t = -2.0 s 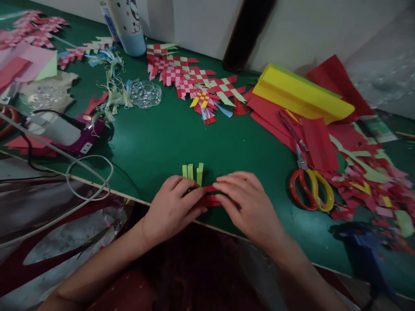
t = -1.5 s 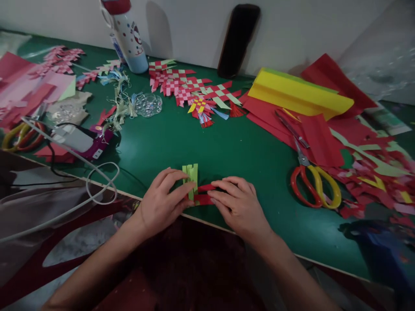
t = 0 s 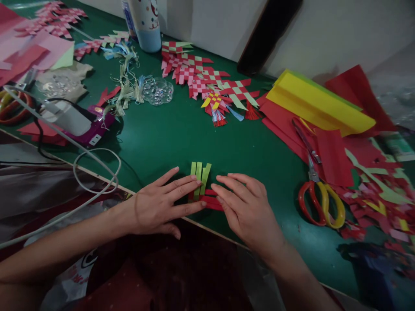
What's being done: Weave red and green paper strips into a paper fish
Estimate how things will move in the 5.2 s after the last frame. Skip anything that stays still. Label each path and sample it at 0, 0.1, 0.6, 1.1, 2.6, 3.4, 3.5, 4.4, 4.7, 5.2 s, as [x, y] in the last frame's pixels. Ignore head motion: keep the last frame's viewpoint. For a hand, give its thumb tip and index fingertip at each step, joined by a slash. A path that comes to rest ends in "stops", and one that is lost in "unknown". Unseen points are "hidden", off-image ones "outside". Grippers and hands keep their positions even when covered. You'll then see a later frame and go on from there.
left hand: [183, 236]/[205, 204] [182, 234]/[204, 204] [181, 230]/[203, 203] [182, 226]/[203, 203] [209, 240]/[210, 199] [195, 188]/[203, 186] [195, 187]/[201, 187] [188, 185]/[197, 181] [189, 183]/[197, 180] [189, 182]/[194, 189]
right hand: [222, 196]/[210, 187] [220, 194]/[208, 185] [209, 182]/[209, 154] [211, 185]/[207, 185] [214, 186]/[207, 177] [214, 169]/[215, 167] [215, 169]/[215, 169] [212, 178]/[202, 176] [211, 179]/[203, 181] [221, 177]/[213, 169]

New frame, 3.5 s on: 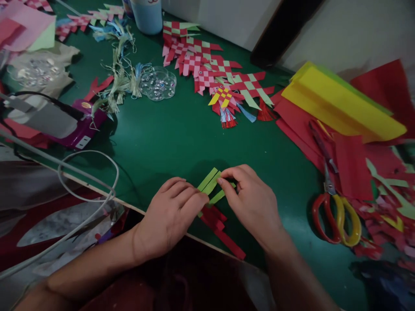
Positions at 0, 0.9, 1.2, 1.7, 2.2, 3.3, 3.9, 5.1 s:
left hand: [200, 203]/[207, 202] [191, 198]/[202, 195] [193, 196]/[202, 194] [194, 196]/[198, 204] [194, 197]/[199, 204] [194, 197]/[200, 203] [194, 195]/[203, 188] [194, 197]/[206, 191]
right hand: [222, 179]/[222, 179] [219, 190]/[207, 187] [217, 191]/[208, 192] [231, 194]/[223, 184] [230, 206]/[227, 202] [232, 195]/[230, 188] [220, 191]/[215, 183] [216, 193]/[216, 194]

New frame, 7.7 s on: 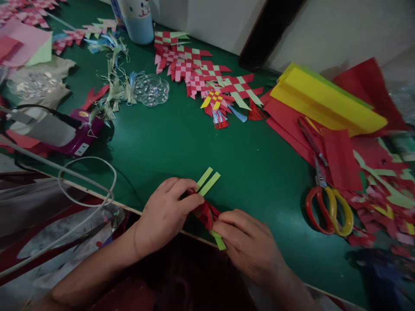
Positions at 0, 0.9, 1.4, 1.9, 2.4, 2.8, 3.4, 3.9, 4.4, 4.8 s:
left hand: [188, 199]/[202, 202] [194, 198]/[200, 199] [199, 210]/[201, 201] [196, 206]/[200, 199] [202, 212]/[199, 203] [198, 221]/[203, 213] [199, 247]/[209, 218] [197, 247]/[210, 216] [197, 242]/[208, 215] [191, 242]/[206, 218]
right hand: [224, 226]/[212, 231] [212, 192]/[213, 196] [212, 187]/[213, 188] [214, 212]/[213, 213] [215, 200]/[207, 200] [221, 196]/[214, 192] [210, 190]/[213, 190] [218, 205]/[221, 207] [218, 206]/[223, 208] [225, 228]/[218, 226]

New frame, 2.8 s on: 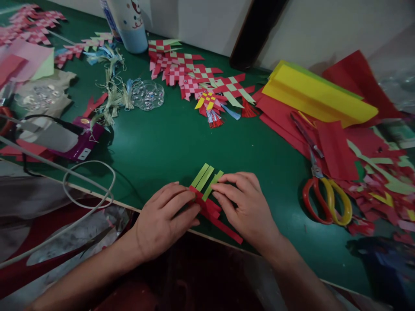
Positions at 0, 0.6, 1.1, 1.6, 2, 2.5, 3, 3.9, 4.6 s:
left hand: [197, 217]/[201, 208] [200, 242]/[207, 214] [198, 242]/[208, 211] [197, 238]/[206, 211] [191, 238]/[204, 214] [188, 233]/[199, 209] [189, 239]/[199, 212] [211, 249]/[214, 205] [208, 252]/[215, 206]
right hand: [218, 191]/[211, 188] [208, 186]/[210, 187] [216, 200]/[219, 203] [216, 202]/[221, 203] [223, 221]/[216, 219] [219, 234]/[212, 224] [215, 202]/[211, 189] [214, 188]/[210, 188] [214, 187]/[210, 187]

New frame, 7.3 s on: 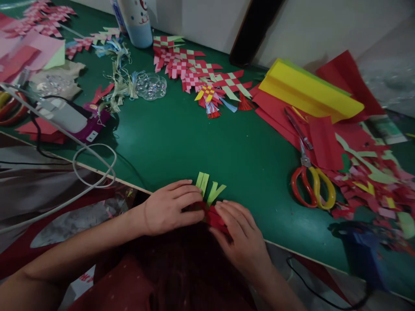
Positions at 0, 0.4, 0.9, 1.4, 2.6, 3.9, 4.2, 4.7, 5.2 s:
red and green woven paper strips: [208, 207] [209, 209] [207, 208] [212, 199] [210, 172] [201, 174] [200, 174] [201, 175] [204, 175]
left hand: [197, 214]/[203, 214] [197, 214]/[203, 213] [194, 208]/[202, 204] [208, 208]/[223, 195] [216, 185]/[211, 165] [175, 184]/[189, 180] [179, 185]/[190, 178] [189, 194]/[195, 173] [201, 203]/[204, 177]
right hand: [214, 225]/[213, 206] [218, 230]/[224, 206] [216, 223]/[212, 217] [230, 211]/[222, 205] [218, 178]/[215, 186] [189, 208]/[183, 195] [190, 209]/[186, 193] [198, 207]/[195, 191] [219, 167]/[217, 167]

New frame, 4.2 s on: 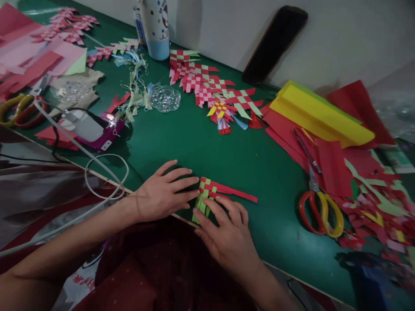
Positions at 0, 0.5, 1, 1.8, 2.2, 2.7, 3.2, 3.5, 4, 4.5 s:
left hand: [187, 202]/[199, 195] [197, 213]/[204, 191] [208, 222]/[212, 195] [206, 219]/[212, 191] [208, 219]/[213, 190] [205, 223]/[210, 203] [205, 220]/[209, 203] [205, 219]/[212, 202] [201, 240]/[211, 214] [204, 244]/[213, 209]
right hand: [197, 227]/[193, 211] [206, 228]/[203, 210] [227, 186]/[225, 186] [223, 205]/[223, 197] [225, 207]/[225, 198] [226, 199]/[228, 204] [226, 196]/[229, 199] [224, 196]/[228, 201] [225, 187]/[226, 187] [226, 183]/[227, 186]

